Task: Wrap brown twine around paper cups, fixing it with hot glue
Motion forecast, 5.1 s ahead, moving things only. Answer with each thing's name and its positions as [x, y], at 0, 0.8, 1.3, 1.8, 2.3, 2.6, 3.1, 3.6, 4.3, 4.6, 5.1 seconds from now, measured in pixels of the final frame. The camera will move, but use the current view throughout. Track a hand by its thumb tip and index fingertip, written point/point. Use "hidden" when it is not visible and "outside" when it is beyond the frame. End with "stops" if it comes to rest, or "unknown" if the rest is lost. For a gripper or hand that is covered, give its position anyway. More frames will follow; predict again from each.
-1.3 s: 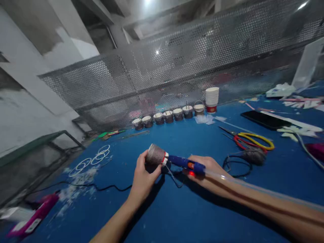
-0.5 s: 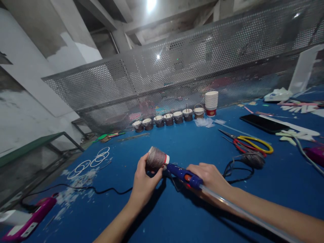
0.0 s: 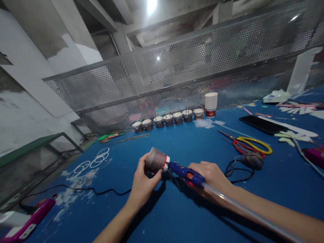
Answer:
blue hot glue gun: [188, 175] [190, 177] [192, 173] [193, 166] [194, 163] [193, 163] [194, 162] [187, 177] [191, 142] [188, 144] [189, 146]
left hand: [160, 168]/[152, 155] [160, 170]/[154, 158] [160, 171]/[154, 159] [160, 172]/[154, 160] [160, 171]/[154, 160] [161, 171]/[155, 161] [160, 173]/[155, 162] [162, 171]/[157, 160] [158, 168]/[152, 157] stops
right hand: [186, 177]/[190, 179] [185, 180]/[192, 181] [186, 177]/[192, 179] [186, 171]/[194, 178] [188, 170]/[197, 178] [193, 172]/[199, 178] [193, 171]/[201, 176] [190, 183]/[191, 186] [188, 146]/[192, 152] [185, 146]/[188, 149] [186, 164]/[188, 160]

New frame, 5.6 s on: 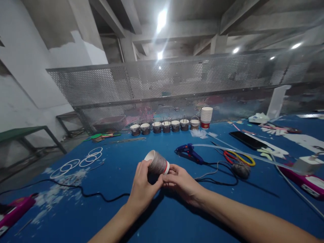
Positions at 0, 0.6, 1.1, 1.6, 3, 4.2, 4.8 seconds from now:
twine-wrapped paper cup: [157, 163] [159, 163] [162, 169] [162, 170] [162, 170] [164, 167] [160, 166]
brown twine strand: [205, 175] [171, 174] [171, 175] [171, 176] [173, 171] stops
left hand: [158, 173]/[155, 165] [161, 174]/[157, 165] [165, 177]/[162, 165] [167, 177]/[163, 168] [163, 178]/[160, 170] [165, 176]/[161, 162] [161, 175]/[155, 164]
right hand: [160, 179]/[162, 170] [169, 176]/[171, 179] [172, 175]/[170, 178] [171, 176]/[171, 181] [173, 170]/[173, 176] [168, 176]/[173, 173] [171, 174]/[171, 176]

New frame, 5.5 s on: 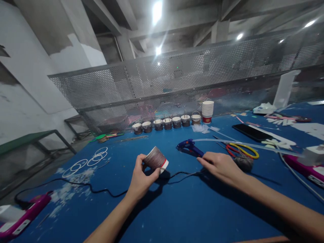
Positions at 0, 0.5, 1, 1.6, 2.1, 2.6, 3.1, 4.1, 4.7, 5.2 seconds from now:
blue hot glue gun: [189, 146] [189, 144] [193, 163] [188, 173] [187, 175] [190, 171] [191, 168] [194, 162] stops
right hand: [198, 158]/[202, 166] [188, 149]/[187, 149] [188, 169]/[190, 169] [182, 180]/[185, 181] [182, 180]/[187, 181] [184, 176]/[190, 180] [184, 174]/[192, 179] [187, 169]/[192, 178] [186, 172]/[191, 180] [187, 170]/[195, 178]

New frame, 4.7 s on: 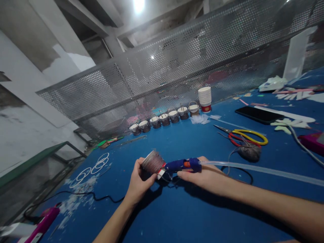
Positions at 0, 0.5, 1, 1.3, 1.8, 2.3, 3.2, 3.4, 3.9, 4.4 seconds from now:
twine-wrapped paper cup: [154, 164] [153, 164] [151, 164] [151, 163] [149, 163] [153, 166] [157, 171] stops
blue hot glue gun: [184, 165] [185, 164] [187, 151] [188, 145] [189, 146] [191, 149] stops
brown twine strand: [172, 183] [172, 183] [172, 183] [172, 183] [172, 183] [160, 179] [166, 175] stops
left hand: [156, 172]/[148, 167] [155, 173]/[147, 168] [152, 172]/[144, 165] [153, 171]/[144, 165] [151, 170]/[143, 166] [156, 175]/[145, 170] [160, 178]/[153, 174] [160, 178]/[152, 175] [159, 180]/[152, 175] [157, 182]/[149, 176]
right hand: [179, 174]/[186, 183] [180, 172]/[191, 180] [181, 158]/[191, 168] [182, 150]/[188, 155] [186, 151]/[194, 155] [161, 182]/[166, 171] [169, 173]/[170, 177] stops

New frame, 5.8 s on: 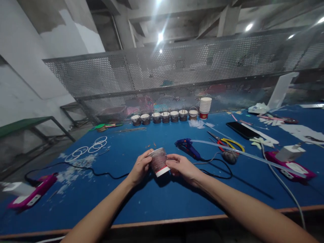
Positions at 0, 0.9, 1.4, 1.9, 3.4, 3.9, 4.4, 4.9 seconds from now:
twine-wrapped paper cup: [159, 161] [160, 156] [161, 158] [161, 159] [163, 155] [165, 154] [161, 153] [155, 148]
brown twine strand: [169, 166] [171, 159] [171, 163] [171, 164] [172, 162] [172, 162] [172, 159] [166, 165]
left hand: [153, 156]/[156, 157] [163, 162]/[161, 147] [164, 164]/[162, 149] [164, 165]/[163, 150] [164, 162]/[163, 150] [166, 161]/[166, 144] [163, 159]/[161, 144] [156, 152]/[152, 139]
right hand: [163, 163]/[164, 160] [169, 156]/[169, 156] [169, 160]/[169, 165] [170, 160]/[170, 166] [169, 161]/[169, 155] [169, 161]/[171, 155] [171, 156]/[170, 156] [167, 174]/[166, 173]

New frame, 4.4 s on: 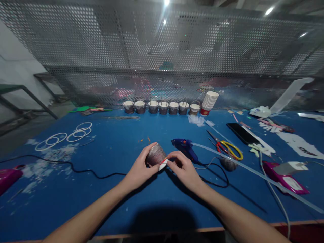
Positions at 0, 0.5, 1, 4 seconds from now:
twine-wrapped paper cup: [157, 156] [149, 149] [151, 151] hidden
blue hot glue gun: [184, 147] [184, 147] [186, 146] [175, 151]
brown twine strand: [168, 161] [160, 169] [160, 166] [160, 166]
left hand: [159, 164]/[157, 144] [150, 154]/[146, 137] [152, 158]/[149, 139] unknown
right hand: [168, 161]/[166, 161] [162, 186]/[161, 183] [187, 151]/[187, 148] [172, 160]/[175, 165]

